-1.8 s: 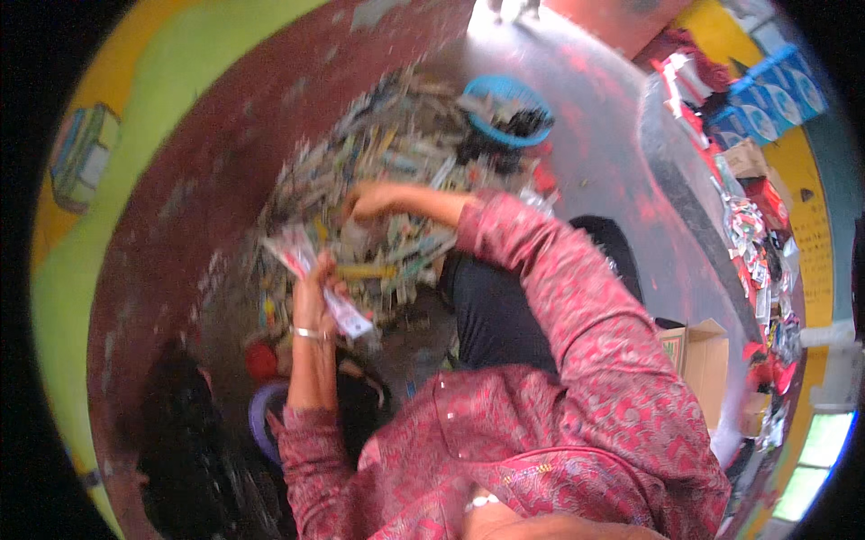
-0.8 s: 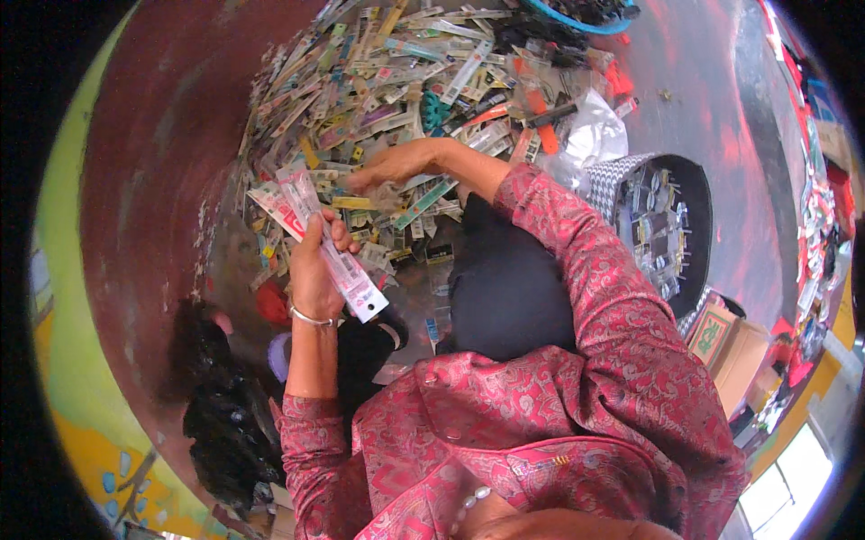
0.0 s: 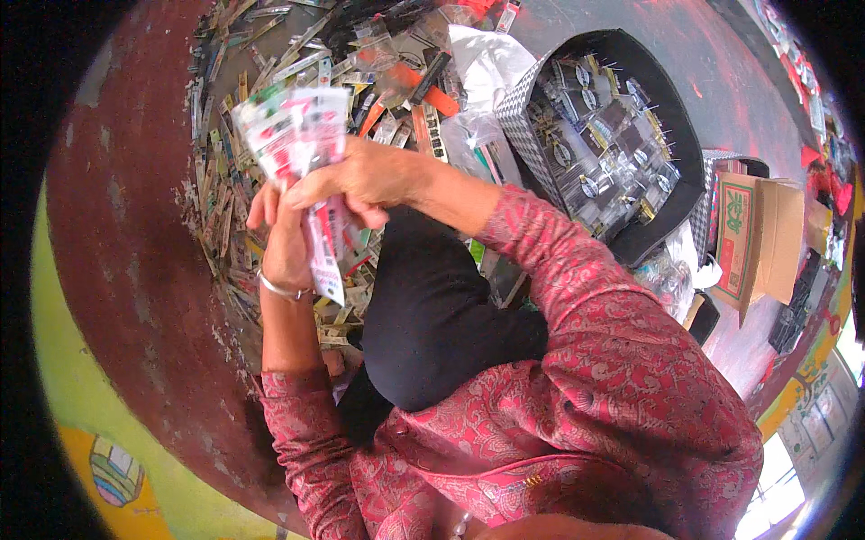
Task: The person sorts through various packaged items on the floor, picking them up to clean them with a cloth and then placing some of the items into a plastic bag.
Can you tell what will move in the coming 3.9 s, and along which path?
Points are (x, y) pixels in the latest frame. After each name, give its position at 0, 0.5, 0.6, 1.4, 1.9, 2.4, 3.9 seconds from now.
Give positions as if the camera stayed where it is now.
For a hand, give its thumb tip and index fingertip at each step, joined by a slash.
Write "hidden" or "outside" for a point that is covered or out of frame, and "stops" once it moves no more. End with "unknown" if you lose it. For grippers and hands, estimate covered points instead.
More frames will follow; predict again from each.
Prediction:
bunch of long pink-and-white packets: (308, 175) (506, 73) (537, 71) (492, 131) (446, 171) (530, 90) (448, 140)
clear plastic bag: (480, 148) (480, 148) (480, 148) (473, 172) (485, 157) (473, 164) (463, 171)
left hand: (281, 189)/(311, 167) (412, 83)/(455, 99) (423, 83)/(463, 101) (446, 145)/(461, 125) (427, 161)/(436, 128) (420, 170)/(428, 136) (419, 173)/(423, 139)
right hand: (298, 198)/(285, 209) (502, 40)/(476, 64) (570, 13)/(546, 39) (478, 126)/(472, 132) (443, 169)/(445, 151) (503, 77)/(488, 94) (438, 152)/(437, 142)

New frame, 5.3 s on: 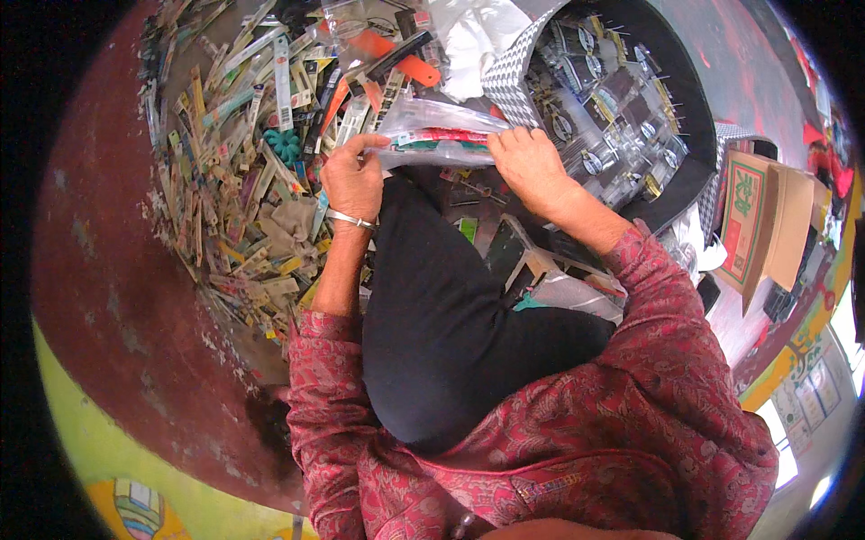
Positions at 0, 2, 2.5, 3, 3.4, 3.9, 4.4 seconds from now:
bunch of long pink-and-white packets: (439, 136) (199, 480) (251, 463) hidden hidden hidden hidden
clear plastic bag: (439, 138) (210, 478) (261, 462) (240, 352) (289, 252) (287, 244) (284, 245)
left hand: (375, 151)/(381, 139) (192, 496)/(185, 490) (233, 478)/(212, 466) (245, 335)/(236, 319) (281, 225)/(273, 214) (250, 231)/(254, 227) (242, 234)/(246, 226)
right hand: (507, 166)/(505, 150) (148, 466)/(143, 466) (219, 459)/(215, 457) (223, 356)/(216, 355) (260, 242)/(254, 240) (277, 224)/(266, 217) (261, 232)/(249, 227)

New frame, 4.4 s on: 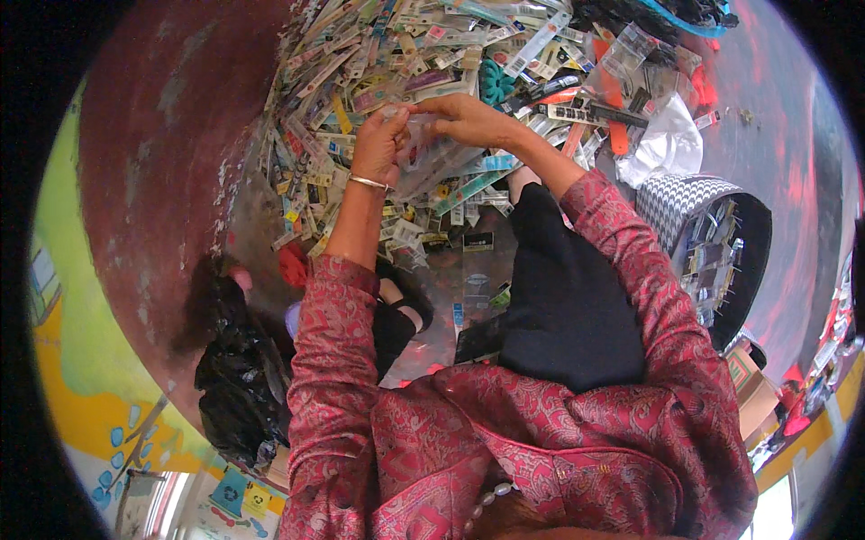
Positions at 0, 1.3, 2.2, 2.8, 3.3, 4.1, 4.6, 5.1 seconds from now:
clear plastic bag: (432, 155) (457, 115) (472, 130) (463, 143) (475, 146) (466, 152) (463, 139) (463, 131)
left hand: (406, 109)/(413, 107) (409, 118)/(419, 97) (459, 121)/(446, 114) (421, 137)/(433, 120) (454, 136)/(456, 127) (457, 123)/(450, 106) (417, 103)/(424, 100) (422, 102)/(417, 81)
right hand: (429, 127)/(411, 110) (478, 67)/(453, 68) (479, 65)/(463, 83) (439, 110)/(443, 100) (440, 124)/(441, 114) (447, 155)/(438, 151) (431, 129)/(423, 126) (441, 116)/(432, 77)

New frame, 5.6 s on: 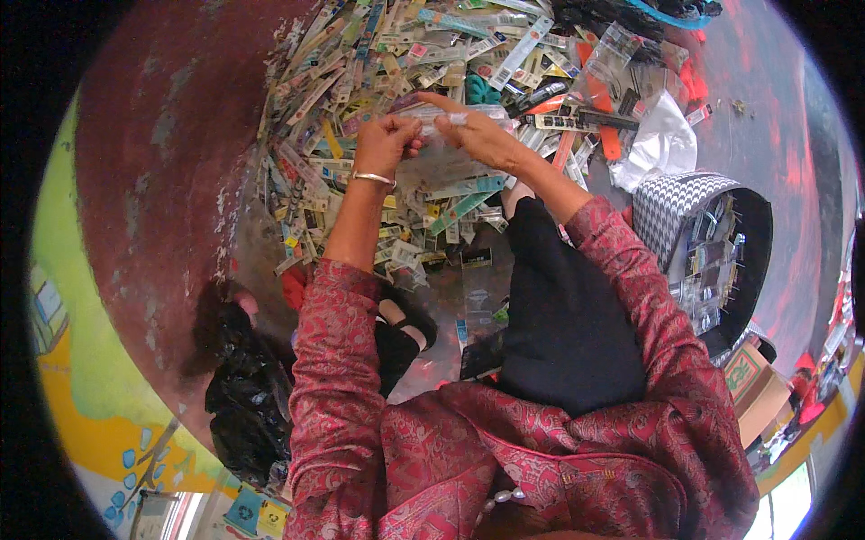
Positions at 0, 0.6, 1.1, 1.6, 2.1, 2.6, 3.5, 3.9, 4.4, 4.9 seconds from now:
clear plastic bag: (449, 146) (462, 158) (450, 156) (459, 155) (458, 155) (452, 151) (459, 166) (466, 160) (465, 161) (471, 165)
left hand: (419, 121)/(420, 127) (446, 135)/(440, 136) (438, 135)/(436, 144) (441, 141)/(437, 150) (441, 142)/(443, 144) (419, 148)/(417, 140) (440, 143)/(432, 126) (448, 152)/(441, 144) (446, 141)/(446, 147) (463, 139)/(459, 137)
right hand: (435, 124)/(423, 102) (435, 113)/(447, 127) (453, 134)/(442, 112) (462, 136)/(441, 122) (448, 139)/(451, 135) (477, 156)/(476, 146) (448, 164)/(448, 159) (450, 138)/(458, 131) (453, 140)/(457, 127) (474, 137)/(474, 128)

